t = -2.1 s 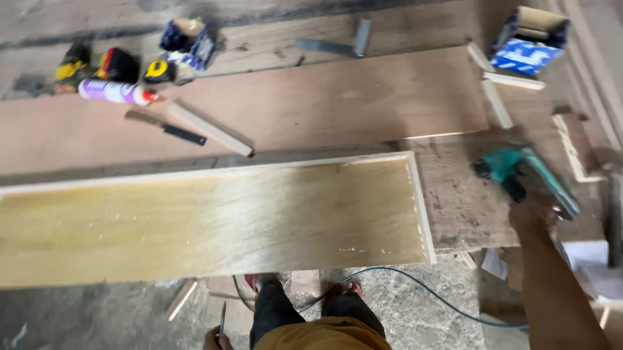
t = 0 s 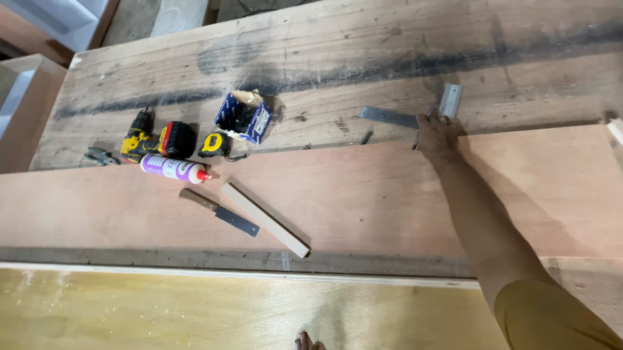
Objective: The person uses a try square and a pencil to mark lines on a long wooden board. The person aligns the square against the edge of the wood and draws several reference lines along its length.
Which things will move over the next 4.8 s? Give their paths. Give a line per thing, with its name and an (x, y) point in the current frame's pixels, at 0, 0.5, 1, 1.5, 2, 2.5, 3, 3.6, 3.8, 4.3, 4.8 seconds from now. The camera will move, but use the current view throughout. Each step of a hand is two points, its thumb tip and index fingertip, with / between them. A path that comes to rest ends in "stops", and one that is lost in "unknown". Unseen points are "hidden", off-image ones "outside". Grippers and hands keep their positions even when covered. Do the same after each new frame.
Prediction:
metal try square: (414, 119) (416, 82) outside outside outside outside outside outside outside outside outside
dark pencil: (421, 134) (425, 121) outside outside outside outside outside outside outside outside outside
right hand: (420, 129)/(420, 119) (426, 110)/(431, 87) outside outside outside outside outside outside outside outside outside

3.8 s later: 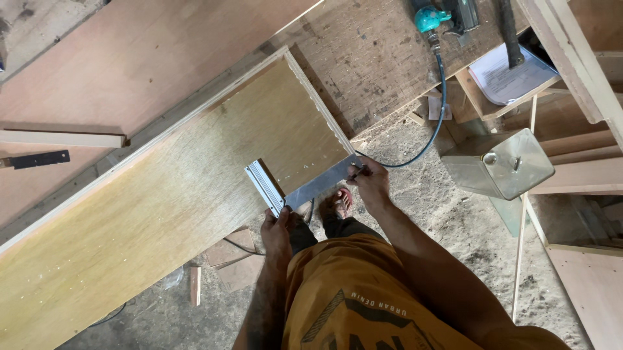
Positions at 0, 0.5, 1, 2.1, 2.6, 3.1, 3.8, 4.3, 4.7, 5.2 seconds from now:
metal try square: (304, 192) (302, 197) (306, 208) (304, 195) (303, 194) (302, 194) (304, 193) stops
left hand: (285, 208)/(282, 209) (285, 213)/(279, 215) (280, 218)/(280, 211) (294, 216)/(291, 212) (295, 212)/(300, 215) (291, 207)/(293, 210) (286, 200)/(285, 208) (283, 205)/(282, 208) (286, 203)/(284, 207) (287, 199)/(285, 201)

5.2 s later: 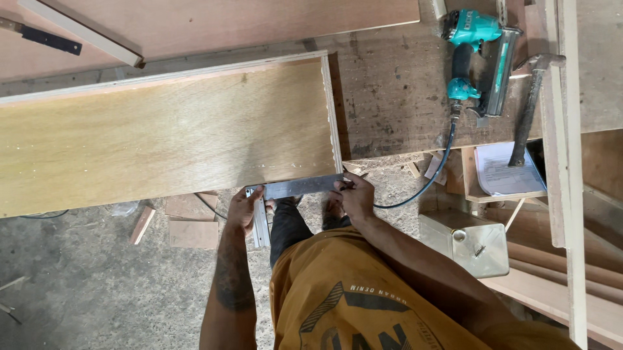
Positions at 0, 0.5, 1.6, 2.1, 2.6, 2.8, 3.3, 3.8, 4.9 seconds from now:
dark pencil: (348, 183) (348, 182) (354, 181) (355, 178) (378, 170) (364, 172) (342, 162) (341, 163) (402, 160)
right hand: (336, 181)/(344, 172) (336, 180)/(344, 172) (338, 178)/(342, 175) (339, 176)/(341, 172) (377, 165)/(376, 153) (355, 169)/(348, 165) (330, 167)/(328, 164) (329, 167)/(328, 164) (384, 150)/(380, 148)

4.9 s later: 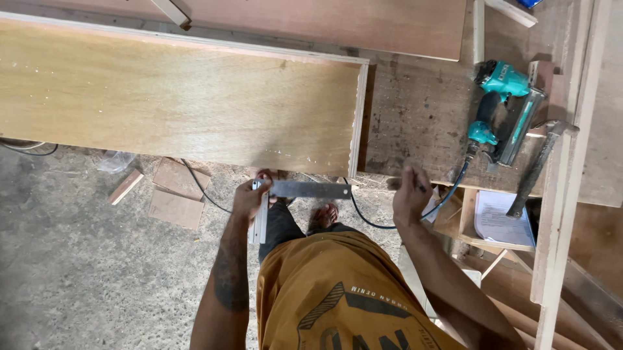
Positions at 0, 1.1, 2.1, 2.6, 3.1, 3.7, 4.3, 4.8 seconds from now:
metal try square: (290, 190) (48, 234) outside outside outside outside outside outside
dark pencil: (419, 182) (93, 226) outside outside outside outside outside outside
left hand: (269, 181)/(267, 185) (36, 267)/(46, 262) outside outside outside outside outside outside
right hand: (404, 168)/(400, 165) (70, 238)/(76, 233) outside outside outside outside outside outside

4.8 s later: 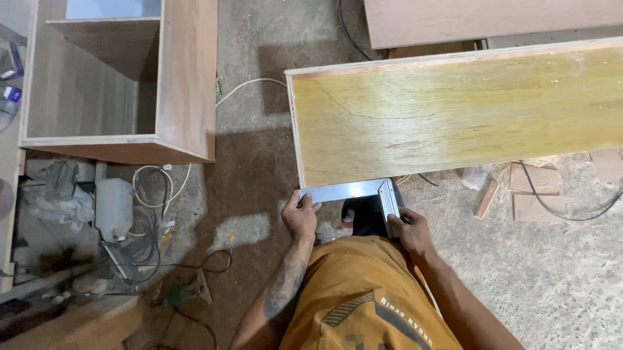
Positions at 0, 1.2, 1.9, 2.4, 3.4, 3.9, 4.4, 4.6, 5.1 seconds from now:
metal try square: (360, 190) (363, 190) (343, 192) (343, 192) (344, 192) (344, 192) (350, 192) (356, 196) (343, 186)
dark pencil: (407, 219) (410, 218) (358, 175) (356, 172) (358, 171) (358, 172) (385, 177) (407, 201) (368, 208)
left hand: (308, 194)/(295, 190) (310, 199)/(301, 191) (309, 198)/(301, 191) (308, 197)/(301, 192) (309, 197)/(300, 192) (308, 198)/(300, 193) (309, 198)/(299, 191) (304, 206)/(291, 200) (341, 177)/(337, 178)
right hand: (385, 215)/(391, 212) (390, 219)/(399, 213) (342, 175)/(343, 174) (342, 176)/(348, 173) (343, 175)/(349, 173) (345, 176)/(350, 173) (374, 173)/(372, 168) (396, 191)/(396, 185) (338, 204)/(339, 205)

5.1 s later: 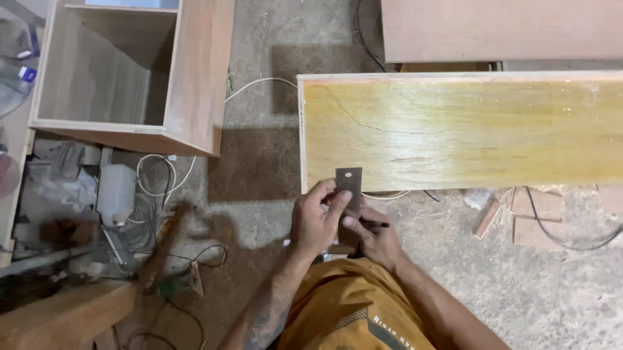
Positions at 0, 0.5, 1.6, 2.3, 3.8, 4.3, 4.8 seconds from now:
metal try square: (349, 199) (323, 242) (334, 242) (331, 240) (332, 237) (335, 242) (327, 239)
dark pencil: (372, 223) (389, 197) (379, 208) (367, 207) (376, 196) (378, 197) (382, 196)
left hand: (348, 191)/(344, 191) (330, 207)/(330, 219) (331, 207)/(326, 198) (334, 206)/(328, 199) (332, 204)/(327, 198) (334, 207)/(328, 199) (326, 205)/(319, 198)
right hand: (341, 217)/(343, 217) (365, 203)/(370, 208) (363, 219)/(363, 217) (354, 218)/(355, 215) (364, 208)/(364, 208) (366, 208)/(366, 207) (371, 209)/(370, 207)

